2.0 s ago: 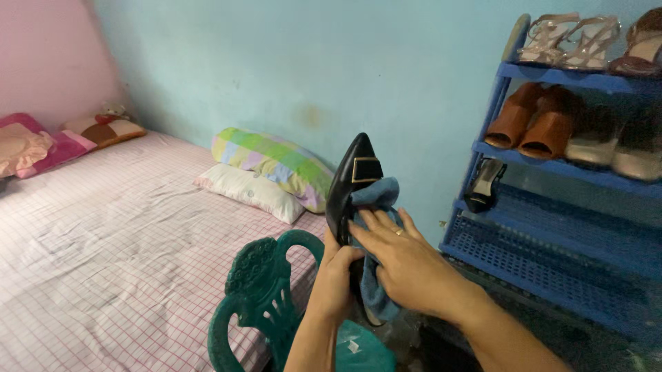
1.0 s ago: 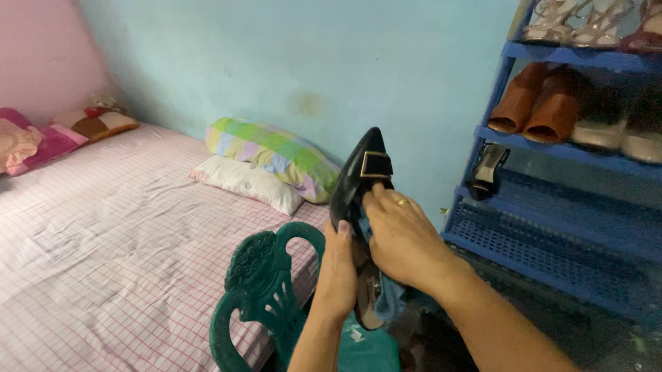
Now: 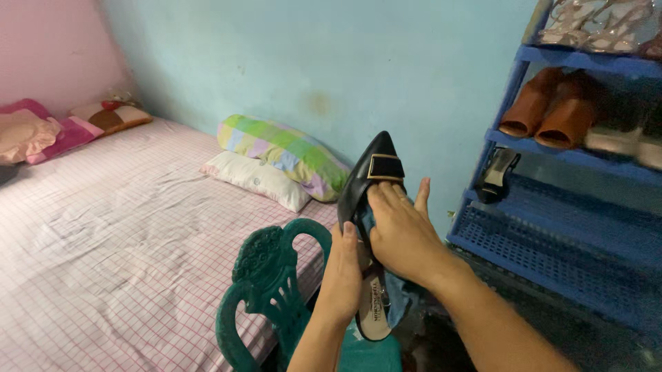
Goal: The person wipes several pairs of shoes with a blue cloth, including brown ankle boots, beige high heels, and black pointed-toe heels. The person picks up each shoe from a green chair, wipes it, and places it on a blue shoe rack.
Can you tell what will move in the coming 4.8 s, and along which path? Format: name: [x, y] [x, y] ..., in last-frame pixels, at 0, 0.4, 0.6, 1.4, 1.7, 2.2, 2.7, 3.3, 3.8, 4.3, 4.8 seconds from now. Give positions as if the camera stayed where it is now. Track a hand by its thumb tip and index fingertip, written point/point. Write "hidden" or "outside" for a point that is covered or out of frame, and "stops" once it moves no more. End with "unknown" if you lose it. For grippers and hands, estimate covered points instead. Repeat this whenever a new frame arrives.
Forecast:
black pointed slingback heel with gold buckle: [362, 225] [351, 229] [354, 235] [366, 234] [377, 217] [361, 228] [377, 216] [370, 205] [350, 205] [336, 193] [341, 202]
blue cloth: [395, 284] [387, 294] [406, 300] [422, 264] [416, 243] [433, 254] [440, 248] [505, 261] [435, 314] [402, 293] [399, 307]
left hand: [345, 226]/[361, 216] [323, 234]/[348, 223] [313, 233]/[350, 233] [322, 237]/[370, 228] [370, 236]/[374, 218] [345, 229]/[360, 230] [377, 214]/[386, 209] [372, 200]/[383, 200] [347, 200]/[361, 201] [333, 192]/[349, 191] [332, 190]/[354, 192]
right hand: [377, 228]/[370, 190] [380, 256]/[344, 227] [415, 258]/[378, 246] [422, 219]/[402, 205] [413, 165]/[414, 120] [467, 210]/[455, 179] [445, 188]/[437, 151] [547, 207]/[539, 183] [463, 266]/[455, 242] [431, 268]/[423, 247] [408, 236]/[399, 227]

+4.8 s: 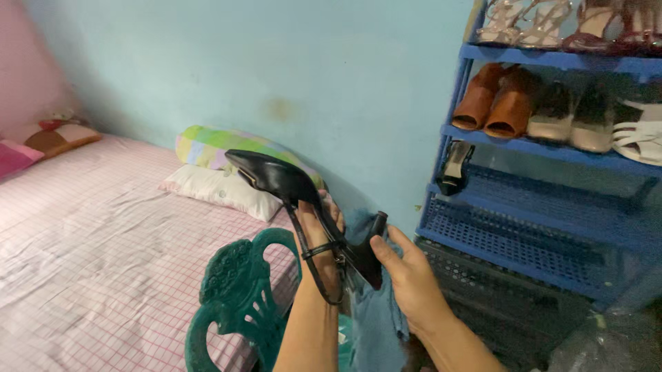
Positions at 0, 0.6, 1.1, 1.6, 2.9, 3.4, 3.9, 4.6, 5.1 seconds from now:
black pointed slingback heel with gold buckle: [310, 207] [319, 188] [308, 205] [318, 205] [342, 217] [395, 206] [493, 193] [524, 204] [494, 192]
blue cloth: [374, 305] [383, 313] [415, 298] [368, 243] [393, 272] [460, 297] [528, 279] [541, 244] [537, 239]
left hand: [302, 195]/[324, 195] [288, 194]/[306, 169] [275, 187]/[295, 186] [298, 192]/[326, 198] [304, 221]/[324, 200] [400, 207]/[386, 193] [529, 216]/[500, 185] [507, 199]/[494, 196] [484, 203]/[479, 198]
right hand: [377, 235]/[369, 227] [386, 249]/[376, 245] [428, 240]/[424, 238] [366, 272]/[352, 249] [399, 240]/[407, 219] [484, 248]/[472, 243] [544, 220]/[529, 227] [550, 192]/[547, 194] [556, 196]/[546, 200]

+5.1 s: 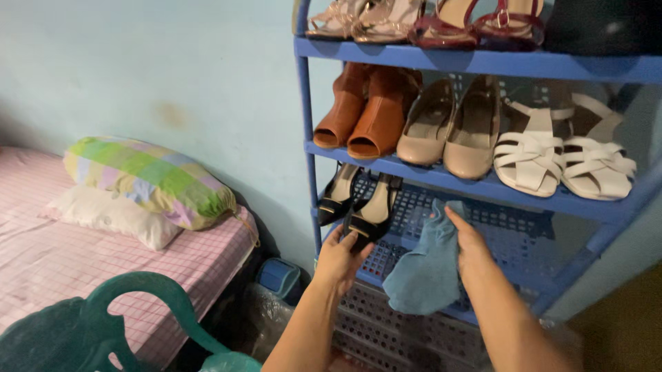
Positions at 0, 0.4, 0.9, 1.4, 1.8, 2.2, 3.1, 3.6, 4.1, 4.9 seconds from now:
black pointed slingback heel with gold buckle: [374, 211] [375, 204] [376, 198] [378, 187] stops
blue cloth: [427, 263] [414, 267] [407, 260] [385, 251] [352, 303] outside outside outside outside outside
left hand: [353, 231]/[353, 222] [359, 218]/[360, 211] [362, 217]/[360, 211] [358, 242]/[363, 244] [335, 308]/[340, 307] outside outside outside outside outside
right hand: [445, 209]/[437, 214] [424, 212]/[415, 219] [416, 209]/[405, 216] [395, 202]/[379, 207] [373, 247]/[355, 244] [333, 368]/[306, 354] outside outside outside outside

